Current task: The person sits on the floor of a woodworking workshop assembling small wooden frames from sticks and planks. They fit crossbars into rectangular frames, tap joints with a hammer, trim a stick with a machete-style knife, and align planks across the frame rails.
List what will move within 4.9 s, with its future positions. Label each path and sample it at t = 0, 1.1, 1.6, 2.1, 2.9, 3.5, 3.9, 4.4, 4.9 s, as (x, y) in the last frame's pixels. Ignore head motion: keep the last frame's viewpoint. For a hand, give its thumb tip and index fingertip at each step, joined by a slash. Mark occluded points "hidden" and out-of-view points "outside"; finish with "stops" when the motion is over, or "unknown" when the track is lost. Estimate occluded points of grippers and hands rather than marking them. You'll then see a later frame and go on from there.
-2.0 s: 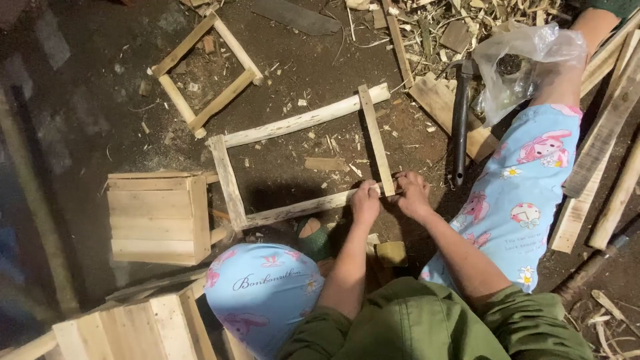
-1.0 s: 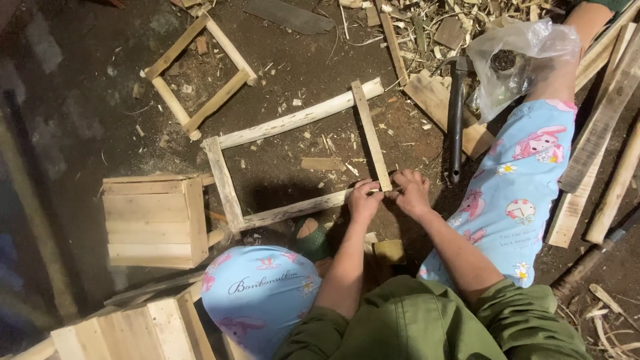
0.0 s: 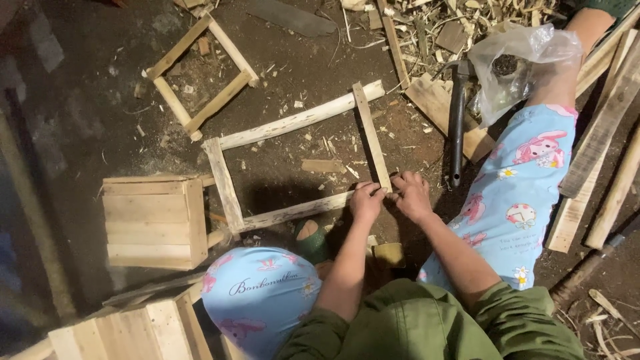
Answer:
claw hammer with black handle: (457, 119) (457, 119) (457, 119) (456, 116) (467, 113) (498, 151) (438, 169) (422, 194) (414, 197)
right hand: (391, 198)/(390, 182) (405, 188)/(410, 179) (418, 183)/(420, 178) (438, 166)/(446, 159) (458, 157)/(464, 155) (470, 169)/(480, 172) (427, 183)/(430, 187) (418, 199)/(424, 206) (413, 204)/(420, 210)

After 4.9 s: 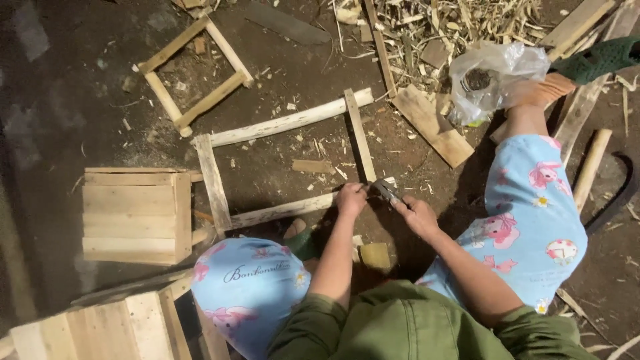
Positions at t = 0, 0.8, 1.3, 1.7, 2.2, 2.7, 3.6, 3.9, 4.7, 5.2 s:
claw hammer with black handle: (395, 199) (399, 196) (398, 203) (398, 205) (403, 197) (397, 202) (393, 205) (395, 202) (397, 202) (438, 175)
left hand: (364, 191)/(364, 186) (366, 193)/(367, 189) (368, 190)/(368, 188) (368, 192)/(370, 190) (369, 184)/(368, 189) (372, 182)/(359, 184) (372, 180)/(366, 185) (369, 182)/(360, 184) (367, 180)/(359, 182) (378, 196)/(363, 183)
right hand: (395, 204)/(401, 211) (399, 200)/(409, 210) (400, 206)/(407, 208) (399, 206)/(408, 211) (403, 203)/(408, 212) (399, 206)/(409, 213) (397, 205)/(404, 206) (398, 203)/(405, 209) (400, 203)/(412, 205) (432, 183)/(443, 187)

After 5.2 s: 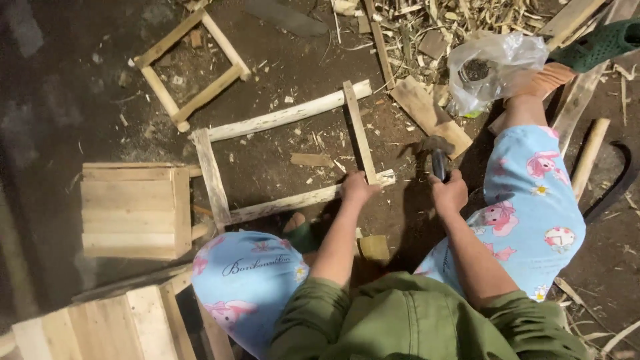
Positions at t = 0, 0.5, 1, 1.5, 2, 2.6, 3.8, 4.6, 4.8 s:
large rectangular wooden frame: (288, 154) (289, 155) (292, 155) (290, 156) (290, 160) (324, 141) (302, 120) (269, 94) (271, 102)
claw hammer with black handle: (440, 168) (433, 175) (435, 181) stops
left hand: (380, 190)/(364, 176) (377, 188)/(365, 180) (379, 186)/(364, 173) (306, 174)/(274, 167) (265, 185)/(268, 193) (302, 119)/(291, 119) (352, 196)/(345, 161) (216, 172)/(208, 141) (198, 190)/(193, 159)
right hand: (434, 177)/(445, 180) (427, 188)/(439, 182) (402, 160)/(403, 160) (391, 165)/(387, 169) (384, 178)/(384, 178) (475, 134)/(451, 139) (404, 179)/(404, 175) (429, 137)/(451, 99) (399, 149)/(422, 80)

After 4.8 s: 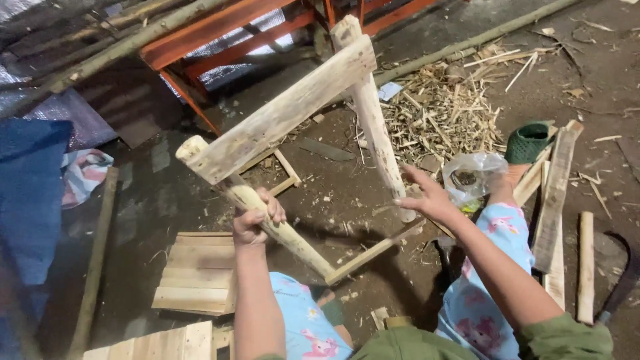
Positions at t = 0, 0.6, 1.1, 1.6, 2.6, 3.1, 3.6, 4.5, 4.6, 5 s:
large rectangular wooden frame: (312, 170) (334, 173) (329, 174) (345, 183) (330, 186) (333, 182) (335, 183) (336, 175) (341, 174) (334, 157)
left hand: (263, 218)/(264, 198) (268, 178)/(267, 172) (279, 176)/(271, 178) (294, 202)/(285, 195) (276, 174)/(259, 150) (285, 164)/(268, 143) (281, 162)/(255, 146) (263, 171)/(265, 169) (284, 182)/(273, 172) (287, 169)/(276, 177)
right hand: (393, 205)/(401, 164) (393, 202)/(396, 188) (383, 194)/(388, 183) (389, 203)/(388, 191) (488, 235)/(484, 240) unknown

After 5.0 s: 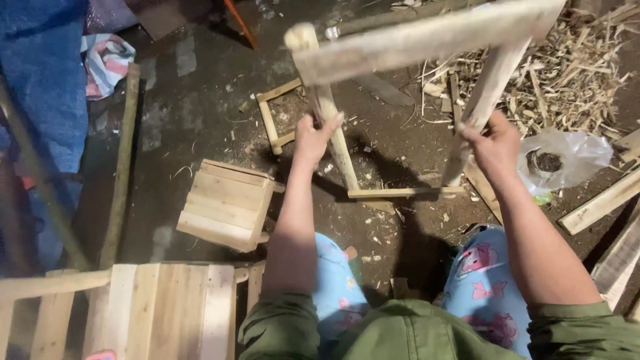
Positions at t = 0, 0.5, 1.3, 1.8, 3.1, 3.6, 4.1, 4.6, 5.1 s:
large rectangular wooden frame: (408, 112) (388, 116) (346, 132) (350, 122) (344, 114) (337, 109) (357, 100) (402, 122) (408, 171)
left hand: (347, 118)/(329, 123) (292, 93)/(297, 90) (256, 123)/(266, 127) (282, 112)/(269, 104) (273, 128)/(261, 97) (271, 127)/(260, 91) (281, 120)/(287, 110) (323, 112)/(319, 102) (361, 168)/(354, 159)
right hand: (457, 129)/(470, 121) (469, 124)/(466, 124) (494, 134)/(479, 130) (503, 131)/(496, 121) (500, 123)/(477, 128) (491, 147)/(483, 129) (507, 147)/(500, 126) (536, 179)/(529, 157) (496, 221)/(493, 210)

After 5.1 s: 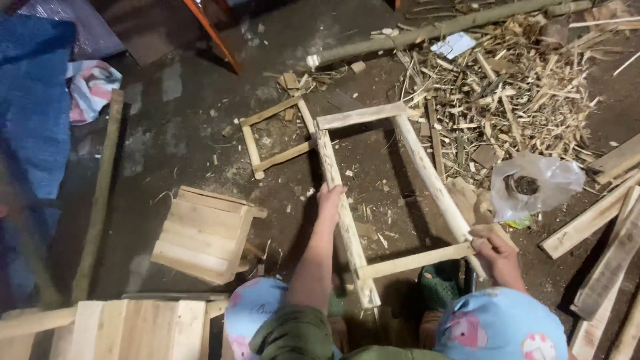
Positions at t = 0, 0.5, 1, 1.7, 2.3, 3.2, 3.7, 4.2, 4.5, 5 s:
large rectangular wooden frame: (390, 192) (401, 177) (392, 162) (379, 167) (391, 167) (385, 151) stops
claw hammer with black handle: (470, 275) (470, 275) (470, 275) (470, 275) (483, 286) (494, 278) (455, 238) (458, 227) (447, 232) (497, 273)
left hand: (343, 191)/(336, 182) (358, 180)/(348, 178) (362, 197)/(346, 184) (341, 224)/(326, 216) (351, 229)/(331, 228) (400, 225)/(395, 211) (415, 230)/(408, 233) (417, 226)/(411, 227) (416, 226)/(409, 229) (403, 231)/(395, 211)
right hand: (476, 244)/(472, 232) (474, 246)/(475, 231) (449, 224)/(452, 216) (486, 322)/(501, 317) (477, 325)/(488, 307) (490, 303)/(496, 307) (461, 256)/(459, 265) (465, 241)/(462, 255) (455, 248)/(459, 262) (498, 294)/(508, 299)

